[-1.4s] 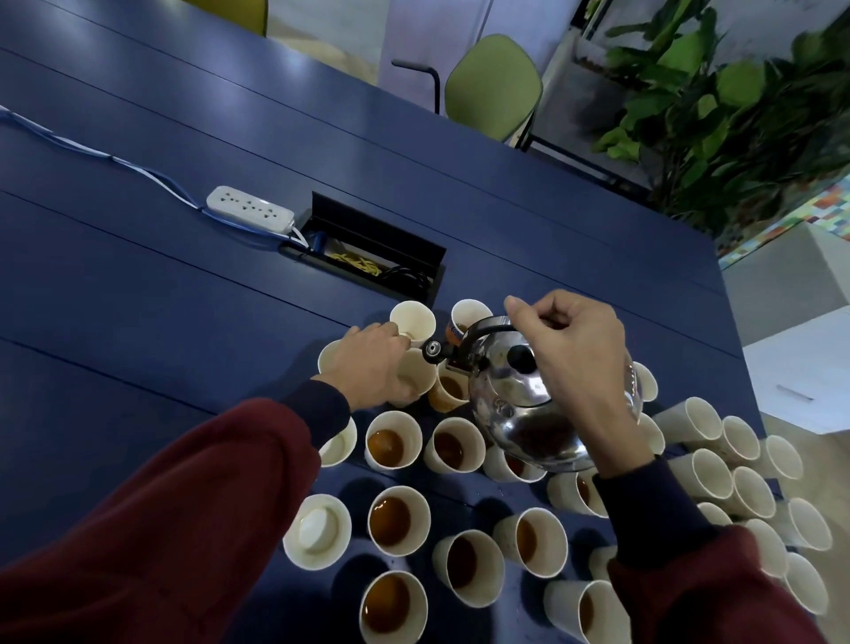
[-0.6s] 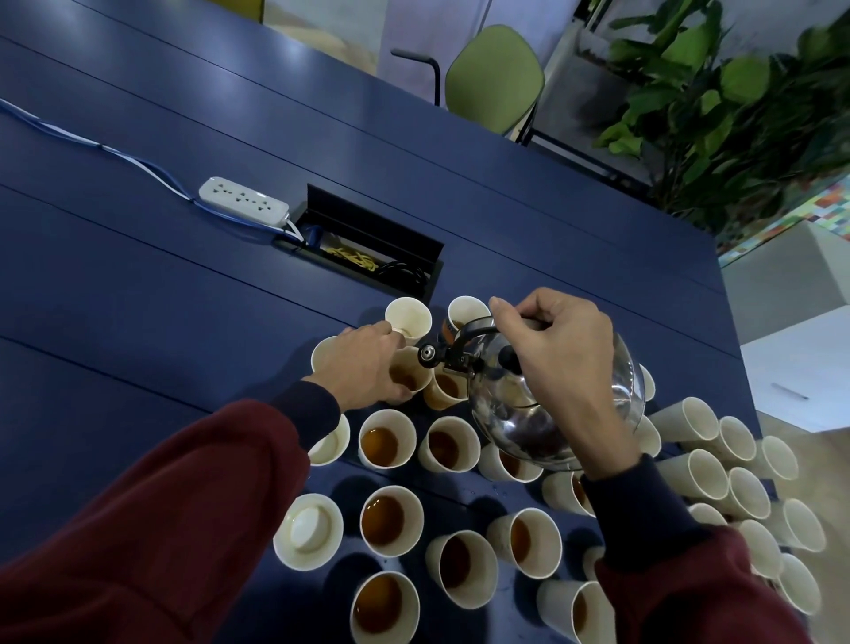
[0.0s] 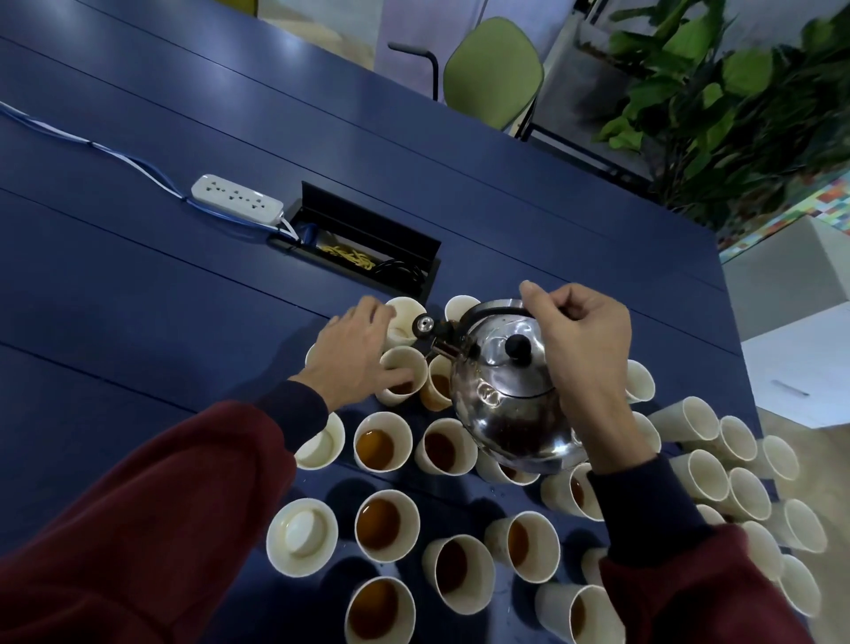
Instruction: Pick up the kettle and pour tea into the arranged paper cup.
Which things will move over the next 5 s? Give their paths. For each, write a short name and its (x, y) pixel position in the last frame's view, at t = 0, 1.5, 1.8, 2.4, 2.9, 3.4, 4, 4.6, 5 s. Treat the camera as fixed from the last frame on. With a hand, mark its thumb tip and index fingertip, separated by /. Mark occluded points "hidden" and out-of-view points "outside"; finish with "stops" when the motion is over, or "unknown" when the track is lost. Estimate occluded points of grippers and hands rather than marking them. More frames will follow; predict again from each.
stainless steel kettle: (521, 388) (536, 323) (535, 326) (451, 367) (445, 370) (453, 368) (439, 377) (422, 459) (427, 500)
left hand: (414, 372)/(390, 320) (401, 342)/(405, 299) (400, 340)/(396, 295) (343, 404)/(321, 360) (341, 385)/(326, 339) (344, 383)/(326, 335) (344, 383)/(326, 337) (301, 419)/(304, 403) (324, 477)/(320, 397)
right hand: (528, 279)/(539, 325) (485, 222)/(491, 254) (491, 220)/(495, 258) (439, 256)/(453, 301) (362, 278)/(380, 309) (368, 273)/(385, 309) (390, 258)/(404, 298) (373, 330)/(396, 378) (345, 380)/(369, 422)

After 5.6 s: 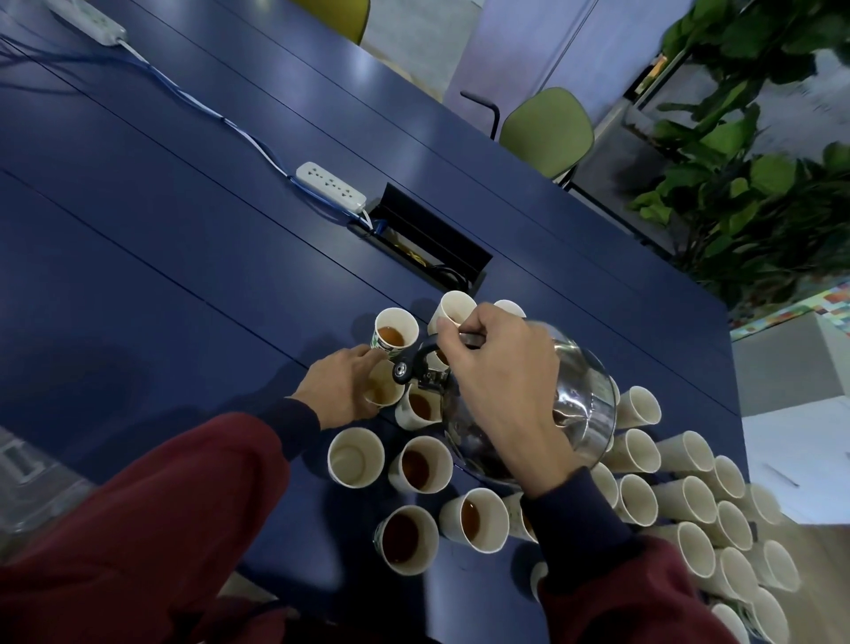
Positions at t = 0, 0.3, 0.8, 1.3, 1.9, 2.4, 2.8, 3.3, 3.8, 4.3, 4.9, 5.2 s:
stainless steel kettle: (525, 402) (524, 399) (506, 425) (525, 543) (529, 592) (494, 552) (497, 539) (503, 521) (498, 567) (508, 605) outside outside
left hand: (380, 412)/(387, 357) (379, 410)/(382, 354) (380, 417)/(375, 351) (355, 479)/(350, 417) (370, 494)/(359, 427) (368, 498)/(356, 430) (368, 496)/(358, 430) (367, 495)/(358, 429) (366, 501)/(353, 421) (402, 404)/(417, 370) (662, 550)/(600, 499) (794, 606)/(710, 593)
right hand: (446, 312)/(460, 342) (447, 310)/(457, 333) (486, 304)/(490, 343) (531, 368)/(529, 419) (436, 417)/(457, 456) (391, 407)/(413, 432) (389, 405)/(412, 422) (378, 401)/(406, 416) (418, 405)/(441, 435) (553, 423)/(554, 483) (761, 560)/(751, 610) outside

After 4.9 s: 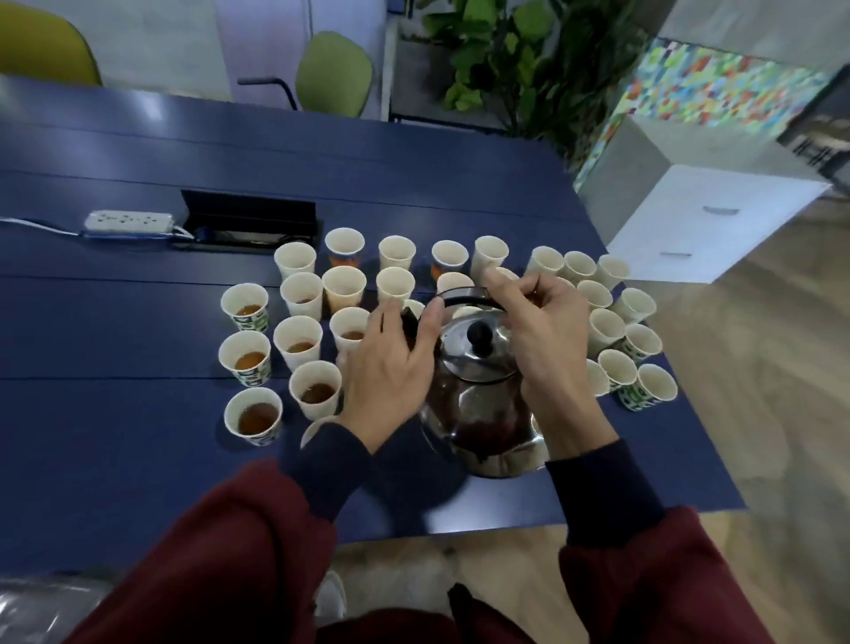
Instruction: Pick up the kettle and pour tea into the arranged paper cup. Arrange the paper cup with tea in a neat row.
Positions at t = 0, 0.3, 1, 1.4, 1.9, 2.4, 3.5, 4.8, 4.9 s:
stainless steel kettle: (483, 388) (671, 408) outside outside outside (840, 352) (788, 277) stops
white paper cup: (611, 271) (611, 271) (611, 271) (611, 271) (611, 271) (611, 271) (611, 271) (610, 245) (608, 245)
white paper cup: (578, 268) (578, 268) (578, 268) (578, 268) (578, 268) (578, 268) hidden (596, 260) (597, 259)
left hand: (433, 302)/(422, 310) (549, 290)/(535, 328) (738, 252)/(709, 292) outside/(796, 278) (783, 293)/(766, 304) (777, 335)/(765, 336) (676, 247)/(669, 252) (601, 266)/(594, 255) (601, 267)/(594, 254)
right hand: (491, 267)/(503, 303) (634, 288)/(651, 326) (820, 279)/(836, 304) outside outside (792, 347)/(786, 338) (689, 273)/(686, 264) (607, 251)/(608, 232) (604, 253)/(605, 231)

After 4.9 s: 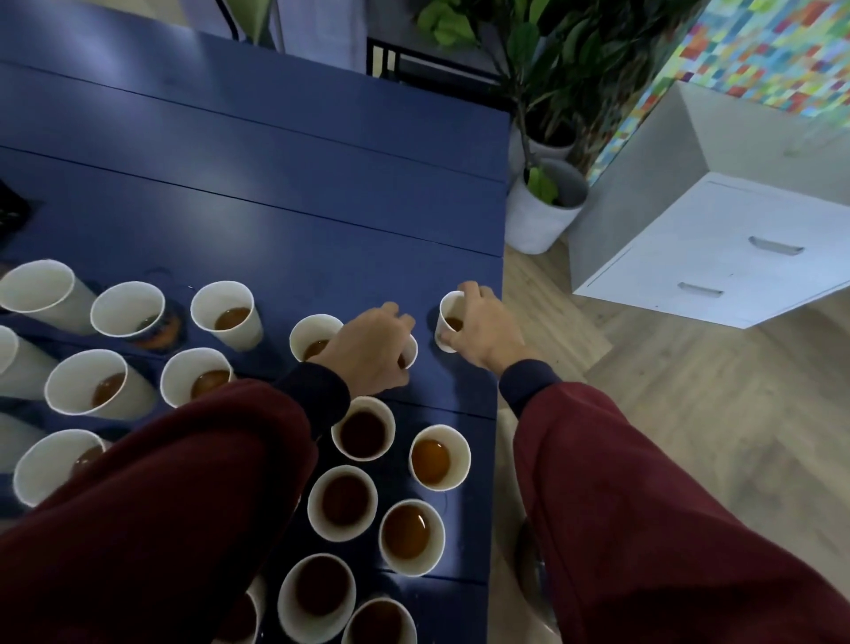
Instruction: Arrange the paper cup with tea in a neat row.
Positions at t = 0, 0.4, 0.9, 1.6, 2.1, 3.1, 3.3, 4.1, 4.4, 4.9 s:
white paper cup: (398, 351) (397, 356) (413, 302) (401, 303) stops
white paper cup: (438, 457) (438, 457) (438, 457) (438, 457) (427, 455) (450, 374) stops
white paper cup: (363, 429) (363, 429) (363, 429) (363, 429) (371, 430) (383, 410) (395, 379) (397, 364) (386, 370) (386, 370)
white paper cup: (343, 502) (343, 502) (343, 502) (343, 502) (343, 502) (343, 502) (343, 502) (343, 502) (353, 486) (355, 485)
left hand: (403, 365)/(398, 340) (395, 378)/(399, 346) (411, 326)/(414, 291) (415, 367)/(401, 337) (397, 462)/(385, 406) (399, 427)/(392, 392) (403, 394)/(401, 357) (413, 396)/(403, 346) (381, 498)/(371, 463) (362, 529)/(378, 465)
right hand: (439, 332)/(462, 291) (455, 384)/(491, 323) (467, 482)/(476, 402) (417, 489)/(445, 407) (395, 474)/(439, 425) (424, 389)/(464, 355) (430, 400)/(484, 352) (435, 466)/(479, 432) (404, 539)/(447, 491) (371, 566)/(411, 497)

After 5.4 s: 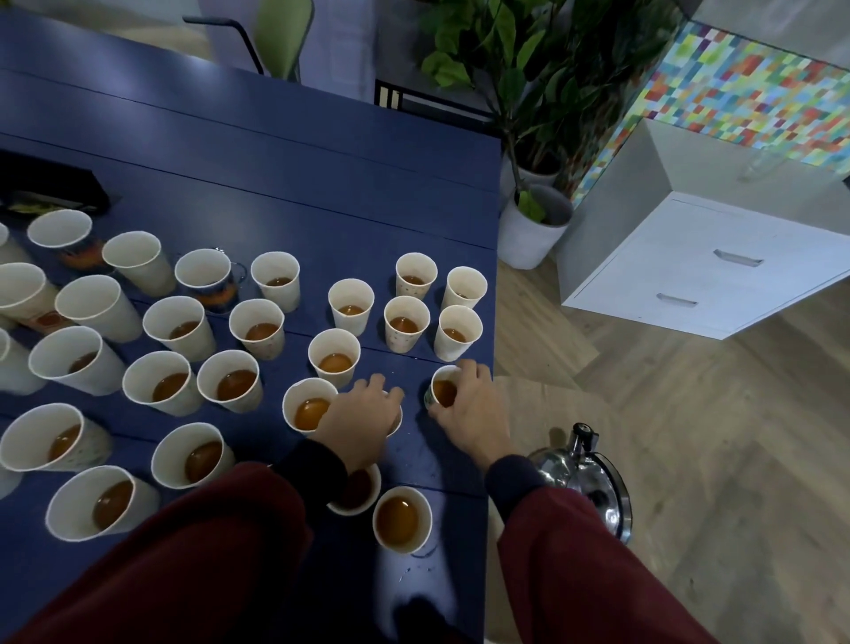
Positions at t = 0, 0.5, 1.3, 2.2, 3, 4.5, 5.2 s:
white paper cup: (381, 416) (389, 395) (396, 368) (390, 373) stops
green leaf-patterned paper cup: (402, 519) (402, 519) (402, 519) (428, 490) (443, 449) stops
green leaf-patterned paper cup: (353, 487) (353, 487) (353, 487) (365, 473) (388, 439) (375, 443) (375, 443)
green leaf-patterned paper cup: hidden hidden hidden hidden (169, 561) (183, 553) (378, 548)
white paper cup: hidden hidden hidden (100, 506) (100, 506) (100, 506) (93, 526)
left hand: (389, 436)/(399, 386) (393, 414)/(399, 373) (402, 397)/(391, 352) (374, 498)/(380, 445) (404, 458)/(401, 403) (108, 571)/(60, 496) (120, 540)/(91, 501)
right hand: (429, 405)/(457, 369) (423, 406)/(454, 365) (427, 451)/(475, 416) (406, 510)/(441, 469) (425, 468)/(453, 421) (109, 607)/(198, 506) (316, 580)/(377, 543)

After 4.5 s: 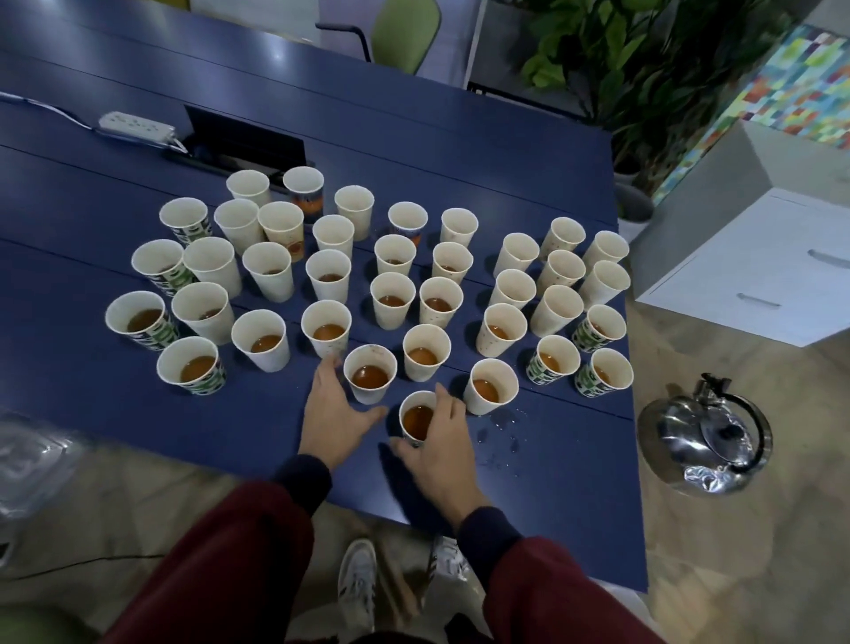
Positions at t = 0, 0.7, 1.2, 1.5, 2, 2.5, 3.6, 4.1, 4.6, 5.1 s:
green leaf-patterned paper cup: (420, 418) (559, 438) (602, 428) (595, 428) (606, 428) stops
white paper cup: (369, 373) (370, 384) (394, 396) (425, 398) (509, 417) (551, 421) (551, 411) stops
white paper cup: (490, 386) (490, 386) (490, 386) (490, 386) (490, 386) (496, 385) (495, 421) (568, 474) (616, 493) (620, 493)
left hand: (387, 414)/(349, 360) (392, 395)/(368, 367) (419, 407)/(392, 379) (446, 414)/(427, 381) (531, 448)/(515, 388) (499, 415)/(495, 351) (503, 430)/(493, 396) (551, 463)/(529, 415) (521, 455)/(502, 427) (453, 421)/(425, 403)
right hand: (388, 439)/(437, 382) (535, 440)/(577, 421) (581, 432)/(622, 422) (535, 429)/(595, 396) (474, 433)/(497, 405) (520, 429)/(547, 414) (456, 448)/(488, 418) (529, 483)/(564, 467) (582, 505)/(613, 486) (530, 529)/(552, 531)

